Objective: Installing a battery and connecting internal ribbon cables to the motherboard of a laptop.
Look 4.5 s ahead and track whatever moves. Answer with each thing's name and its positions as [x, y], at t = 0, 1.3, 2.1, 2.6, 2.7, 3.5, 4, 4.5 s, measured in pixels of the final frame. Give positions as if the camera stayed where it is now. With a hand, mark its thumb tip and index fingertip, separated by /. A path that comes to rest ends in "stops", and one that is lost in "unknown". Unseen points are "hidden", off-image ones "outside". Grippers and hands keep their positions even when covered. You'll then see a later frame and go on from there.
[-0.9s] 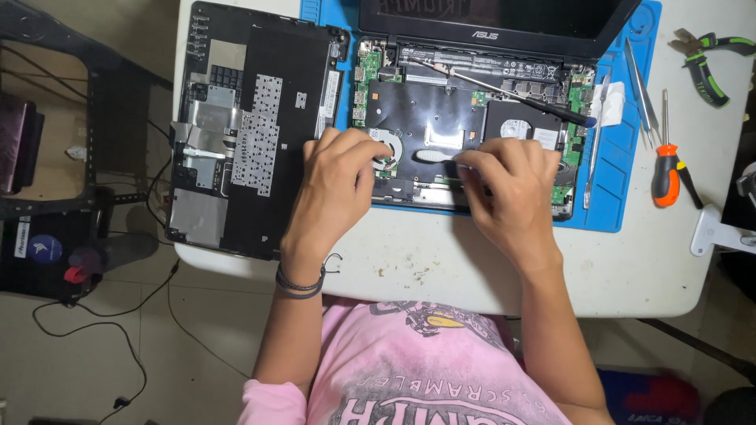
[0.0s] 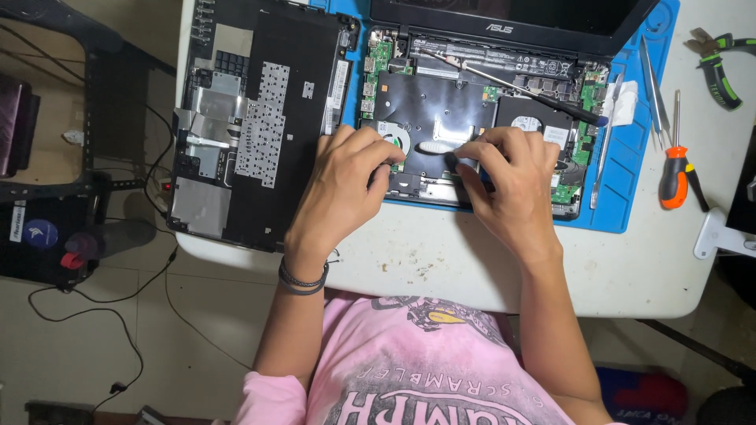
long black-handled screwdriver: [517, 90] [509, 95] [466, 129] [469, 135] [470, 137] [464, 148] [493, 156] [620, 104]
black and white toothbrush: [468, 155] [466, 159] [466, 159] [466, 159] [466, 159] [466, 159] [494, 163] [606, 137]
left hand: [384, 170]/[401, 163] [429, 145]/[442, 123] [420, 122]/[420, 115] [425, 128]/[427, 113] [430, 130]/[433, 114] [432, 152]/[433, 120] [463, 168]/[468, 141] [460, 158]/[469, 135]
right hand: [464, 162]/[459, 151] [550, 115]/[543, 109] [511, 142]/[511, 135] [502, 150]/[503, 141] [506, 149]/[508, 142] [492, 160]/[493, 140] [516, 169]/[519, 163] [618, 162]/[612, 167]

